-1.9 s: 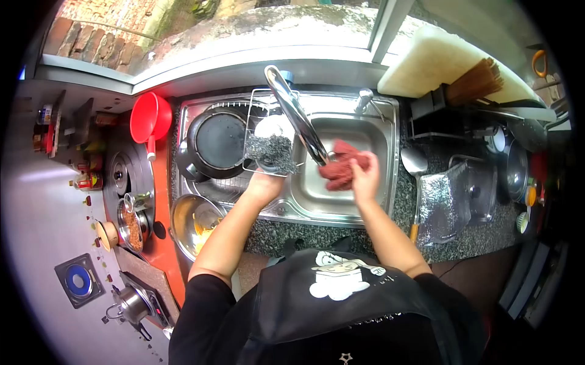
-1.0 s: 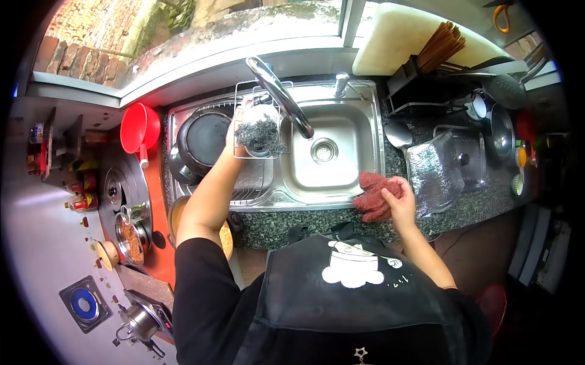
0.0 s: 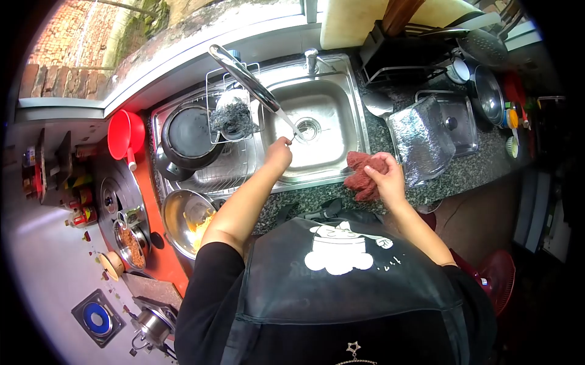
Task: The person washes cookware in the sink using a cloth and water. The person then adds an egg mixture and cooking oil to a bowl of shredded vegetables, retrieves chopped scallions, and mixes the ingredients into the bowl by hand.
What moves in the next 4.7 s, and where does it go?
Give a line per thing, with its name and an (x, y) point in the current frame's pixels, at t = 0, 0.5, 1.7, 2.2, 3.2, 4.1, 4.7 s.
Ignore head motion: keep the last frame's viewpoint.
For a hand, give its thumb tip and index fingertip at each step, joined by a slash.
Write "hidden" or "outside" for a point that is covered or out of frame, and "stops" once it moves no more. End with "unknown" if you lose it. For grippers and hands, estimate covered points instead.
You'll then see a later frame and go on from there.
red cleaning cloth: (364, 176) (359, 174) (349, 196) (380, 214) (370, 158) (318, 124) (326, 112)
metal spatula with wooden handle: (381, 111) (381, 111) (381, 111) (392, 145) (289, 167) (294, 165) (293, 146)
small metal spoon: (293, 138) hidden (149, 206) stops
left hand: (286, 149)/(289, 144) (290, 156)/(291, 151) (155, 213)/(156, 211) (253, 179)/(252, 169) (293, 192)/(296, 200) (282, 209)/(275, 211) (276, 182)/(270, 179)
right hand: (367, 168)/(373, 158) (365, 167)/(371, 157) (353, 207)/(352, 195) (393, 198)/(405, 187) (383, 146)/(383, 136) (320, 104)/(311, 112) (328, 111)/(320, 114)

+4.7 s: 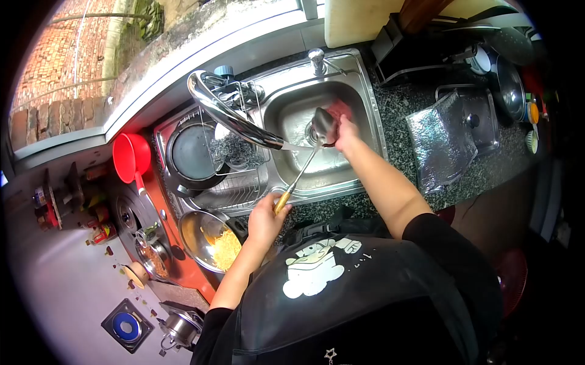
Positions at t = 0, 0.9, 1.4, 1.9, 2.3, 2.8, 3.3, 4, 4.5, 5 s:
red cleaning cloth: (339, 116) (292, 152) (285, 144) (315, 130) (331, 141) (340, 149) (340, 149) (340, 149) (340, 149) hidden
metal spatula with wooden handle: (305, 164) (303, 158) (306, 164) (317, 170) (300, 189) (376, 216) (499, 185) (497, 178) stops
steel wok with black handles: (509, 90) (509, 90) (509, 90) (509, 90) (509, 90) (509, 90) (509, 90) (511, 89) (515, 116) (351, 209)
left hand: (290, 206)/(283, 202) (298, 171)/(300, 181) (302, 146)/(303, 162) (309, 190)/(297, 180) (293, 218)/(283, 214) (337, 235)/(340, 227) (332, 217)/(328, 208) (302, 187)/(301, 185) (312, 188)/(309, 185) (290, 204)/(311, 204)
right hand: (342, 114)/(332, 116) (299, 161)/(295, 173) (296, 143)/(288, 149) (320, 124)/(321, 127) (317, 156)/(325, 157) (360, 202)/(354, 202) (480, 188)/(482, 185) (509, 110)/(498, 106) (511, 148)/(509, 143) (401, 176)/(400, 179)

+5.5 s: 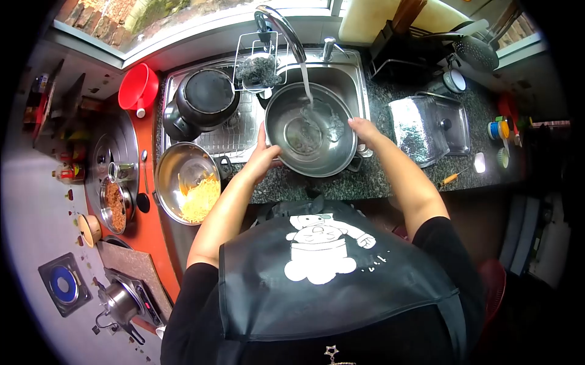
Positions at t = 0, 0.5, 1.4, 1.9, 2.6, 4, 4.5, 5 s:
steel wok with black handles: (311, 130) (328, 125) (328, 110) (326, 105) (311, 106) (324, 98) (318, 110) (306, 101)
left hand: (281, 149)/(266, 124) (287, 126)/(296, 131) (297, 134)/(295, 121) (293, 129)/(291, 113) (282, 100)/(286, 105) (278, 100)/(275, 102) (262, 115)/(274, 136) (281, 138)/(280, 135)
right hand: (348, 119)/(344, 124) (369, 112)/(370, 118) (321, 132)/(314, 123) (320, 136)/(321, 136) (325, 105)/(324, 105) (352, 68)/(348, 72) (341, 116)/(341, 113) (332, 120)/(334, 122)

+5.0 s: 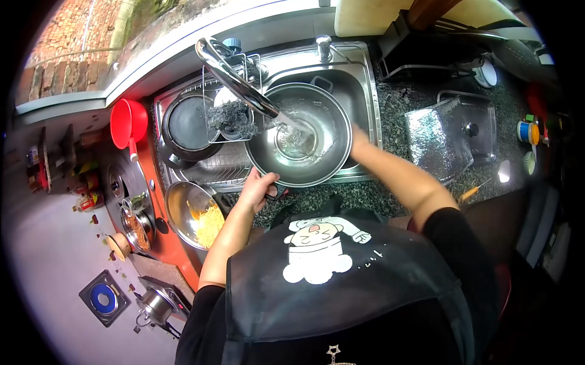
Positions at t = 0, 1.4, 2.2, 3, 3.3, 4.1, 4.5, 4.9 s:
red cleaning cloth: hidden (304, 111) (305, 154) (306, 157) (318, 89) (335, 155) stops
steel wok with black handles: (298, 135) (303, 132) (305, 123) (313, 114) (310, 123) (309, 111) (303, 126) (324, 152)
left hand: (276, 176)/(275, 170) (278, 158)/(260, 138) (281, 144)/(267, 122) (297, 134)/(287, 116) (288, 143)/(281, 123) (292, 149)/(310, 128) (282, 166)/(302, 148) (284, 208)/(315, 212)
right hand: (337, 137)/(340, 136) (312, 125)/(307, 117) (306, 154)/(309, 147) (292, 136)/(283, 133) (326, 79)/(325, 82) (336, 110)/(319, 111) (350, 132)/(340, 127) (386, 145)/(375, 148)

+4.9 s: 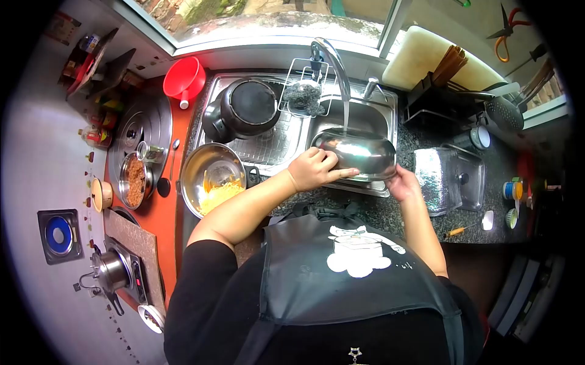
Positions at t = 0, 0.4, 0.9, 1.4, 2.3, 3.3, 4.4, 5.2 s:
red cleaning cloth: (358, 166) (358, 166) (358, 166) (358, 166) (348, 154) (345, 127) (361, 143) (356, 141)
steel wok with black handles: (355, 155) (352, 173) (277, 168) (256, 111) (250, 111) stops
left hand: (332, 167)/(359, 170) (307, 186)/(296, 164) (231, 200)/(241, 179) (222, 138)/(229, 115) (316, 149)/(321, 140) (341, 129)/(341, 125) (357, 122)/(376, 142) (353, 135)/(359, 143)
right hand: (400, 162)/(392, 163) (394, 197)/(385, 198) (320, 185)/(312, 188) (340, 183)/(334, 178) (347, 156)/(349, 149) (358, 134)/(353, 123) (373, 126)/(362, 125) (356, 143)/(361, 137)

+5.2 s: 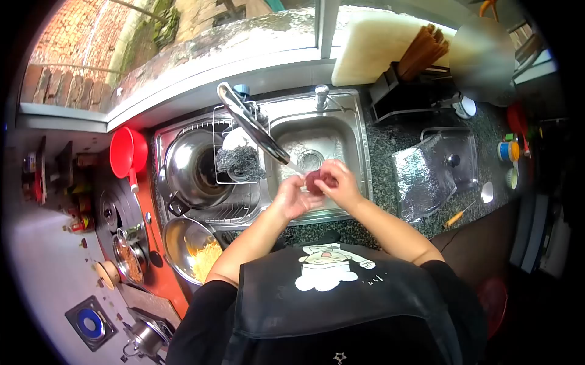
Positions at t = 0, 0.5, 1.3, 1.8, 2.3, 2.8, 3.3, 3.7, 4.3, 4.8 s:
red cleaning cloth: (317, 182) (337, 192) (364, 206) (321, 206) (279, 231) (256, 226) (253, 203) (354, 204) (371, 188) (392, 228)
left hand: (311, 178)/(322, 180) (348, 181)/(350, 181) (260, 162)/(253, 151) (328, 213)/(320, 196) (248, 245)/(247, 231) (242, 276)/(237, 266) (240, 280)/(240, 272) (258, 267)/(261, 257) (314, 248)/(315, 235) (373, 205)/(373, 207)
right hand: (317, 185)/(322, 176) (337, 168)/(332, 171) (374, 190)/(364, 197) (337, 210)/(340, 207) (325, 215)/(326, 212) (265, 223)/(259, 218) (255, 213)/(258, 201) (355, 212)/(357, 199) (376, 189)/(378, 182) (400, 235)/(406, 230)

